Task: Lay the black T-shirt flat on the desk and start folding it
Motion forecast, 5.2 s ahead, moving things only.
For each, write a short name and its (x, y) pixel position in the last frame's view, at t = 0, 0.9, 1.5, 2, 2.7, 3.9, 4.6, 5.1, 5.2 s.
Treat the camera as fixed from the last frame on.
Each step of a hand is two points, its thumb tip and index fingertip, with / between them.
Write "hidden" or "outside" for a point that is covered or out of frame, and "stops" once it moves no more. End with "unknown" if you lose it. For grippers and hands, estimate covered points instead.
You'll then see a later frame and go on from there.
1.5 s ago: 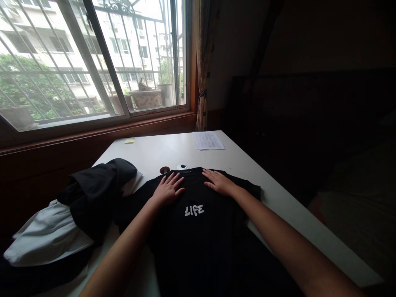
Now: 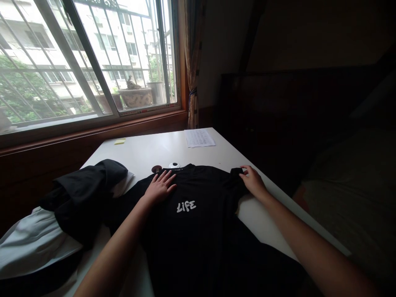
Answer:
black T-shirt with white LIFE print: (191, 236) (192, 240) (196, 248) (196, 249) (193, 250) (191, 239) (190, 224) (189, 221) (189, 220)
left hand: (176, 186)/(176, 175) (159, 268)/(160, 244) (156, 276)/(153, 245) (158, 240)/(152, 210) (153, 270)/(148, 232) (153, 191)/(152, 181) (150, 179)/(149, 171) (150, 174)/(149, 168) (150, 174)/(149, 168)
right hand: (241, 174)/(240, 168) (252, 231)/(245, 219) (273, 265)/(255, 230) (255, 246)/(240, 232) (259, 261)/(238, 243) (200, 179)/(200, 171) (196, 170)/(196, 163) (198, 166)/(197, 160) (198, 165)/(197, 160)

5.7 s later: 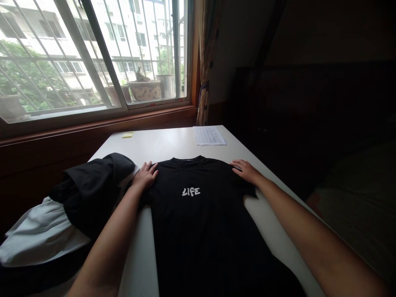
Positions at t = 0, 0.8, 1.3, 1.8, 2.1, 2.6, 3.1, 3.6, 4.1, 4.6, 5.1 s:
black T-shirt with white LIFE print: (196, 221) (197, 221) (196, 220) (196, 218) (197, 218) (196, 218) (196, 218) (196, 211) (195, 207) (195, 210) (198, 216)
left hand: (157, 171)/(156, 164) (170, 170)/(174, 165) (176, 167)/(183, 162) (171, 165)/(174, 162) (173, 163)/(173, 160) (171, 162)/(172, 154) (178, 169)/(175, 162) (177, 165)/(175, 158) (176, 162)/(175, 156) (166, 195)/(169, 184) (175, 281)/(175, 247)
right hand: (233, 169)/(229, 164) (235, 161)/(233, 163) (199, 168)/(193, 167) (207, 164)/(202, 162) (203, 160)/(203, 157) (206, 159)/(204, 156) (204, 165)/(201, 160) (203, 161)/(201, 155) (204, 158)/(200, 154) (240, 170)/(236, 165) (270, 250)/(264, 244)

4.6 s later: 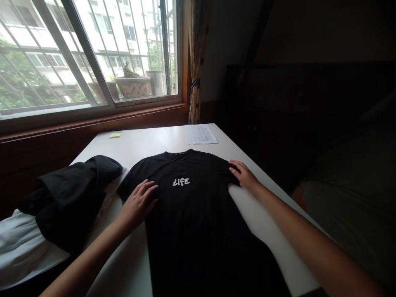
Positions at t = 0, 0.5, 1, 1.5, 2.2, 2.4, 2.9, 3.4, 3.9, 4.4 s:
black T-shirt with white LIFE print: (187, 211) (188, 215) (193, 222) (193, 225) (192, 223) (192, 224) (192, 224) (194, 229) (193, 231) (190, 229)
left hand: (155, 199)/(159, 187) (165, 291)/(164, 255) (161, 287)/(166, 257) (138, 273)/(135, 253) outside outside outside/(184, 288) (135, 283)/(139, 270) outside outside
right hand: (231, 169)/(228, 163) (261, 249)/(254, 243) (294, 254)/(299, 259) (305, 236)/(300, 230) (291, 234)/(283, 225) (308, 234)/(308, 241) (313, 232)/(302, 233) (319, 237)/(338, 260) (305, 269)/(300, 261) (229, 290)/(222, 281)

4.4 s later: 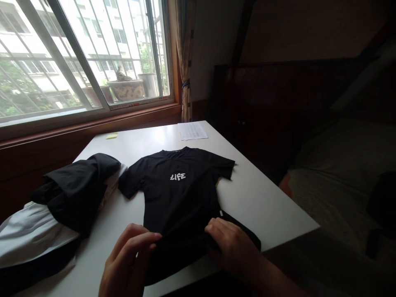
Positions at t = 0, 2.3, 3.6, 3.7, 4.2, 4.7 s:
right hand: (211, 244)/(205, 237) (234, 218)/(229, 215) (226, 180)/(227, 181) (225, 178)/(226, 177) (224, 172)/(224, 174) (225, 169)/(225, 170)

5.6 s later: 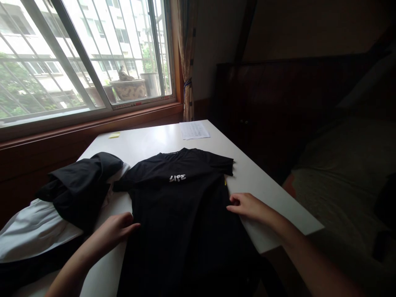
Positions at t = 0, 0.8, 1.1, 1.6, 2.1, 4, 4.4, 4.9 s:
black T-shirt with white LIFE print: (181, 209) (183, 210) (183, 210) (183, 211) (184, 214) (184, 196) (184, 192) (182, 188)
left hand: (139, 223)/(130, 230) (132, 238)/(128, 231) (137, 246)/(141, 237) (143, 240)/(147, 247) (146, 243)/(149, 248) unknown
right hand: (229, 207)/(233, 207) (244, 200)/(240, 193) (231, 213)/(228, 212) (234, 215)/(234, 219) (238, 213)/(239, 217) (201, 162)/(199, 156) (201, 159)/(199, 154) (203, 157)/(199, 153)

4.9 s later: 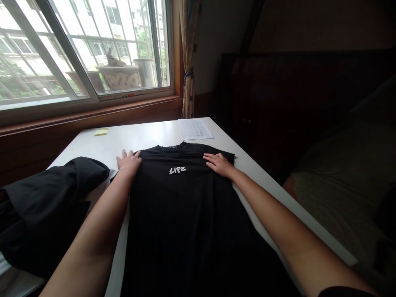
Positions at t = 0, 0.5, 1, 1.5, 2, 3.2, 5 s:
black T-shirt with white LIFE print: (181, 199) (181, 200) (184, 211) (184, 215) (183, 202) (187, 223) (188, 230)
left hand: (140, 158)/(140, 151) (144, 165)/(146, 157) outside outside (143, 273)/(156, 250) outside outside
right hand: (207, 164)/(202, 158) (213, 167)/(208, 160) (235, 201)/(231, 201) (231, 222)/(220, 212) (214, 200)/(205, 188) outside (294, 265)/(291, 273)

